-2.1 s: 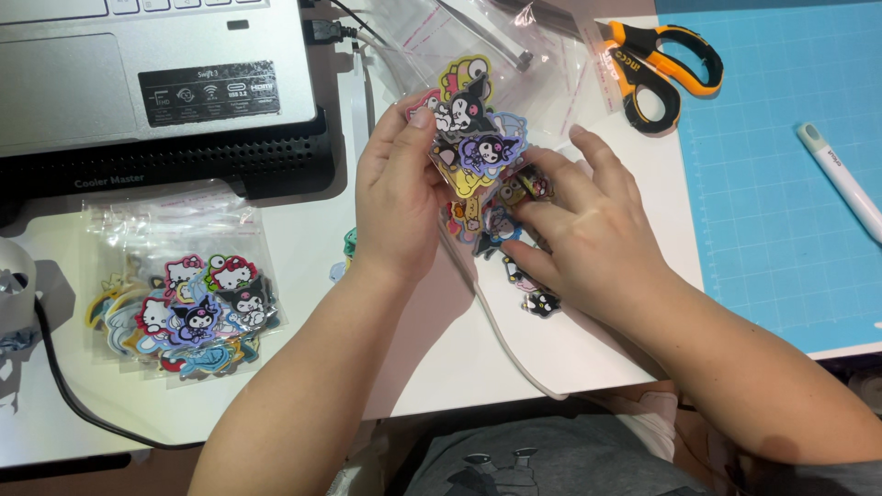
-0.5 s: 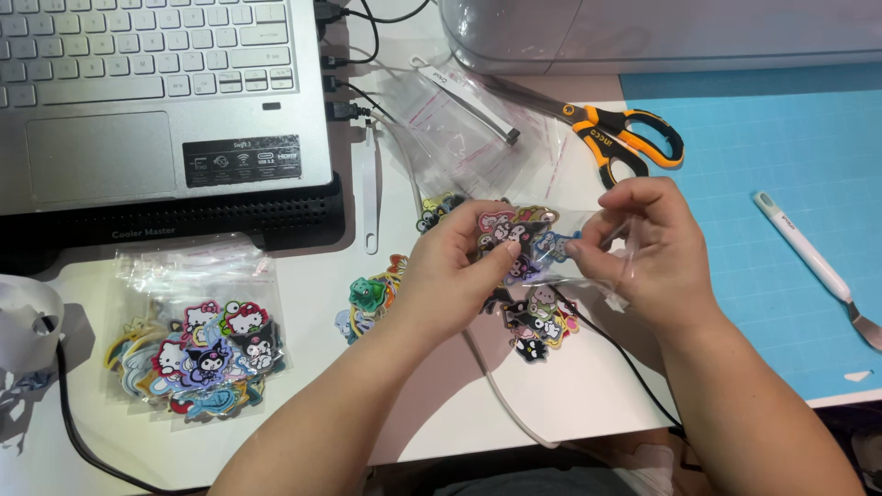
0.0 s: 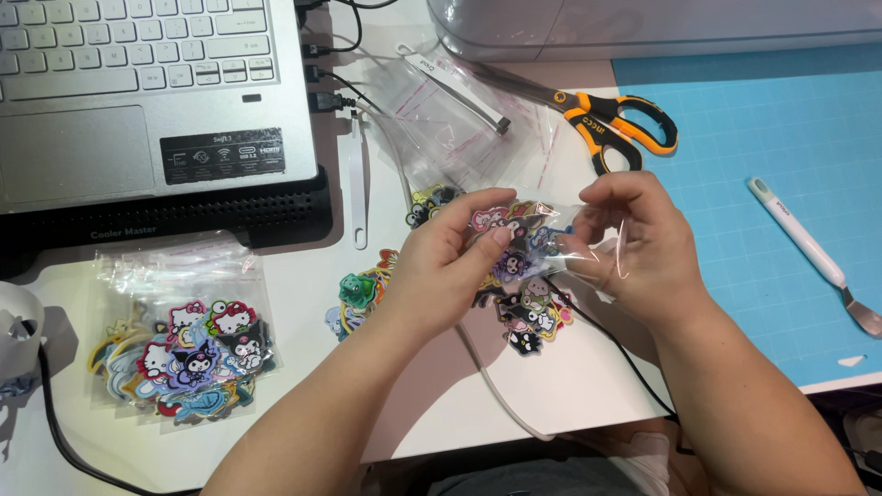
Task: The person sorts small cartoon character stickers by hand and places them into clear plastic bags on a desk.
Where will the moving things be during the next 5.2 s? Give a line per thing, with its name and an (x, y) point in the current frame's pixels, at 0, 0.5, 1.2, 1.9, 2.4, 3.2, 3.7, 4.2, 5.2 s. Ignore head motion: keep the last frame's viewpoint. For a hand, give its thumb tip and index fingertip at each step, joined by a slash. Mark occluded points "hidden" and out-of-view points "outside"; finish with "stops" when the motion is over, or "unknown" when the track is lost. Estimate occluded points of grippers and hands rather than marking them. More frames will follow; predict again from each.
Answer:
clear plastic bag of character stickers: (540, 244) (537, 240) (534, 236) (530, 239) (524, 237) (433, 160) (438, 164) (457, 169) (449, 164)
blue and white puppy sticker: (554, 241) (551, 241) (540, 235) (531, 238) (532, 237) (437, 154) (447, 158) (465, 162) (458, 154)
yellow and brown character sticker: hidden hidden hidden hidden hidden (447, 259) (447, 259) (447, 259) (563, 188)
left hand: (505, 233)/(515, 198) (506, 232)/(512, 198) (500, 229)/(499, 195) (504, 236)/(503, 197) (505, 237)/(499, 194) (405, 172)/(388, 150) (414, 175)/(400, 150) (379, 175)/(413, 149) (390, 177)/(404, 144)
right hand: (562, 241)/(590, 199) (553, 248)/(574, 190) (562, 247)/(577, 175) (552, 247)/(578, 173) (571, 243)/(594, 158) (546, 253)/(543, 237) (501, 246)/(480, 228) (504, 266)/(494, 236) (483, 260)/(488, 250)

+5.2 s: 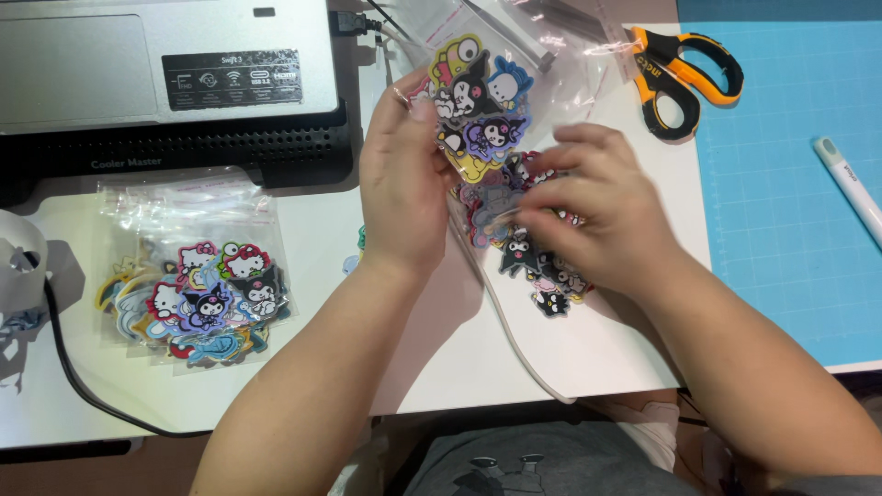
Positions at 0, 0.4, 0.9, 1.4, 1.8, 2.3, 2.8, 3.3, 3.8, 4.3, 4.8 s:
clear plastic bag of character stickers: (496, 96) (533, 116) (547, 140) (567, 162) (571, 169) (567, 169) (480, 94) (498, 92) (522, 106) (565, 159) (563, 166)
blue and white puppy sticker: (507, 84) (545, 123) (558, 143) (574, 161) (577, 169) (573, 168) (481, 83) (505, 80) (533, 98) (571, 162) (570, 170)
yellow and brown character sticker: (617, 135) (678, 102) (645, 144) (613, 155) (596, 181) hidden hidden hidden hidden hidden hidden
black cat sticker: hidden hidden hidden hidden hidden hidden hidden (566, 187) (624, 155) (638, 162) (621, 178)
left hand: (429, 108)/(444, 71) (506, 144)/(491, 91) (516, 156)/(515, 102) (532, 174)/(535, 124) (539, 177)/(537, 126) (536, 174)/(536, 125) (436, 105)/(433, 72) (440, 107)/(444, 79) (457, 144)/(482, 86) (535, 167)/(532, 127) (537, 172)/(532, 131)
right hand: (521, 212)/(528, 202) (681, 119)/(697, 112) (651, 154)/(666, 155) (622, 169)/(636, 170) (616, 175)/(616, 181) (600, 197)/(609, 194) (576, 189)/(569, 168) (579, 202)/(559, 161) (642, 154)/(652, 135) (665, 168)/(677, 154) (637, 191)/(642, 183)

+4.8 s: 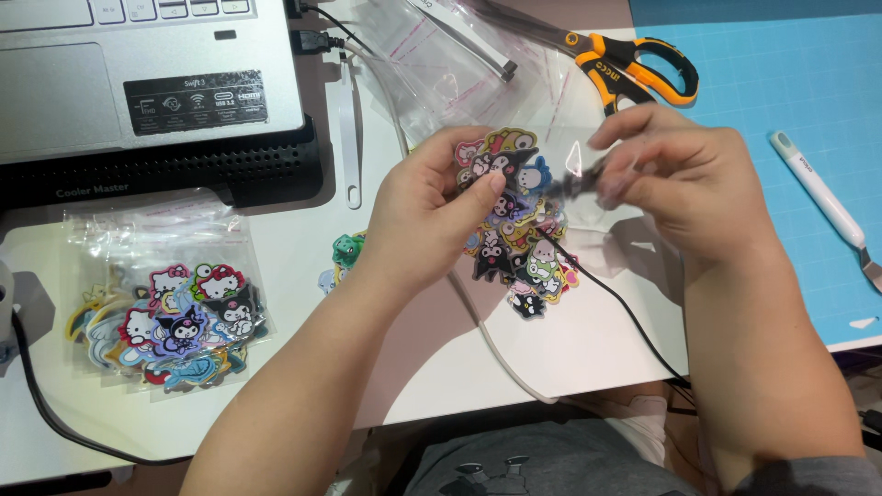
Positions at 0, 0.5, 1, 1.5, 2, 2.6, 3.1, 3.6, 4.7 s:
clear plastic bag of character stickers: (526, 171) (545, 186) (535, 187) (441, 101) (461, 109) (494, 125) (474, 111) (474, 110) (524, 165)
blue and white puppy sticker: (532, 175) (553, 183) (548, 187) (448, 96) (470, 104) (502, 121) (482, 103) (482, 102) (531, 165)
black cat sticker: (584, 179) (572, 153) (562, 153) (434, 56) (460, 61) (495, 85) (471, 67) (470, 63) (540, 133)
black penguin sticker: (539, 192) (539, 192) (539, 192) (539, 192) (541, 202) (593, 167) (545, 245) stops
green frog sticker: hidden hidden hidden hidden (534, 193) (534, 193) (534, 193) (540, 199) (583, 172)
left hand: (500, 178)/(494, 139) (521, 195)/(522, 158) (517, 192)/(519, 159) (418, 115)/(405, 85) (397, 131)/(422, 94) (447, 161)/(454, 103) (405, 125)/(432, 91) (368, 110)/(435, 98) (496, 179)/(501, 135)
right hand: (600, 191)/(604, 183) (592, 157)/(600, 158) (579, 165)/(586, 155) (557, 192)/(555, 165) (552, 198)/(556, 191) (607, 156)/(616, 138) (566, 184)/(559, 173) (545, 213)/(534, 184) (599, 158)/(611, 149)

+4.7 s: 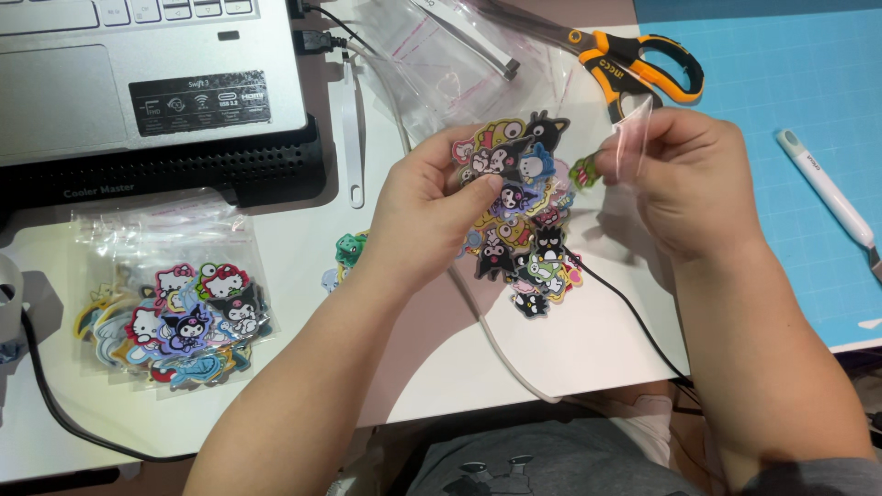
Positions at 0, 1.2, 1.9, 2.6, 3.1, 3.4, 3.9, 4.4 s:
clear plastic bag of character stickers: (526, 165) (535, 178) (537, 180) (514, 148) (534, 200) (539, 226) (538, 229) (527, 197)
blue and white puppy sticker: (533, 165) (540, 178) (543, 181) (520, 148) (540, 199) (549, 225) (545, 223) (532, 188)
black cat sticker: (543, 134) (552, 150) (553, 151) (522, 121) (522, 181) (539, 202) (522, 199) (495, 174)
green frog sticker: (586, 172) (557, 194) (554, 205) (538, 169) (570, 204) (575, 237) (571, 234) (562, 189)
left hand: (499, 180)/(503, 136) (503, 190)/(508, 144) (506, 190)/(511, 148) (489, 171)/(481, 129) (514, 193)/(509, 164) (523, 213)/(526, 170) (522, 216)/(528, 175) (509, 186)/(499, 149)
right hand: (602, 158)/(614, 149) (575, 187)/(584, 177) (580, 191)/(579, 195) (614, 198)/(598, 98) (586, 180)/(602, 115) (609, 203)/(570, 202) (602, 214)/(542, 190) (559, 218)/(584, 97)

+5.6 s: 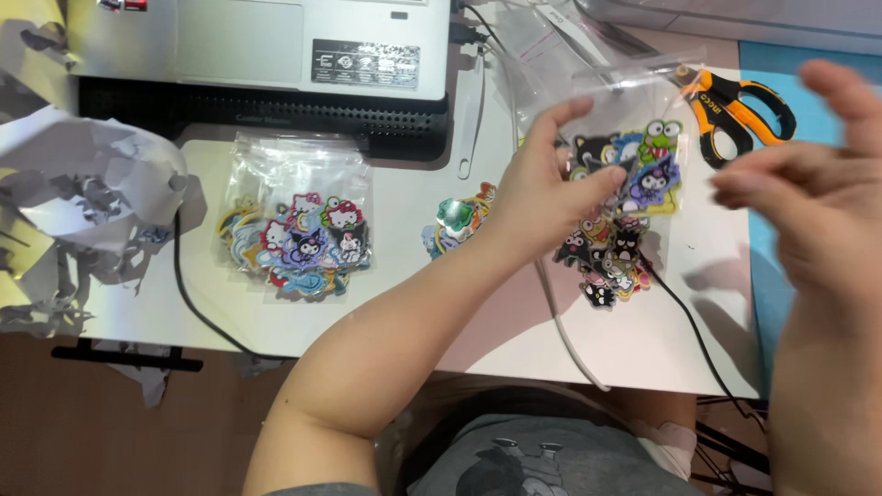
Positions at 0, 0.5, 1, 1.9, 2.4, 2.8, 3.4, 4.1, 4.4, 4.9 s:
clear plastic bag of character stickers: (627, 149) (380, 176) (316, 202) (324, 210) stops
black cat sticker: (590, 152) (350, 196) (333, 205) (309, 217) stops
green frog sticker: (659, 142) (415, 184) (352, 211) (360, 211) stops
empty clear plastic bag: hidden hidden hidden hidden hidden (604, 134) (623, 124) (608, 175) (582, 154) (562, 87)
left hand: (620, 178)/(590, 109) (370, 222)/(350, 156) (361, 242)/(303, 181) (473, 324)/(465, 286) (455, 437)/(416, 427) (511, 422)/(482, 395) (612, 181)/(620, 166) (589, 159)/(599, 146) (560, 121)/(538, 76) (527, 93)/(512, 81)
right hand: (735, 178)/(804, 77) (773, 278)/(747, 223) (647, 394)/(627, 343) (641, 375)/(642, 348) (663, 235)/(656, 212) (624, 144)/(633, 139) (663, 106)/(659, 75) (633, 165)/(670, 89) (632, 179)/(646, 94) (598, 142)/(653, 28)

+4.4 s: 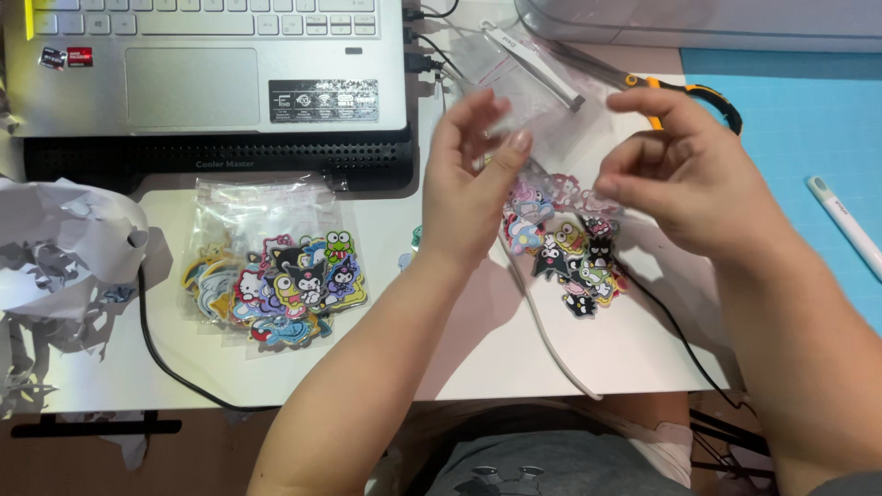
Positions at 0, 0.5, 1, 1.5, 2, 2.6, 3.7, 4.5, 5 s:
empty clear plastic bag: (554, 172) (527, 111) (364, 118) (379, 116) (401, 121) (417, 125) (574, 169) (518, 154) (599, 189)
small stack of colorful stickers: (413, 248) (413, 248) (413, 248) (426, 270) (431, 292) (660, 201) (658, 286) stops
left hand: (529, 143)/(502, 100) (493, 120)/(478, 109) (359, 100)/(335, 79) (325, 70)/(312, 62) (359, 72)/(349, 64) (377, 76)/(374, 72) (548, 139)/(551, 133) (486, 124)/(493, 101) (571, 161)/(564, 141)
right hand: (605, 191)/(608, 109) (568, 161)/(608, 47) (525, 192)/(505, 143) (454, 275)/(402, 249) (445, 300)/(422, 284) (642, 225)/(645, 182) (652, 298)/(642, 268) (673, 239)/(664, 231) (697, 319)/(674, 310)

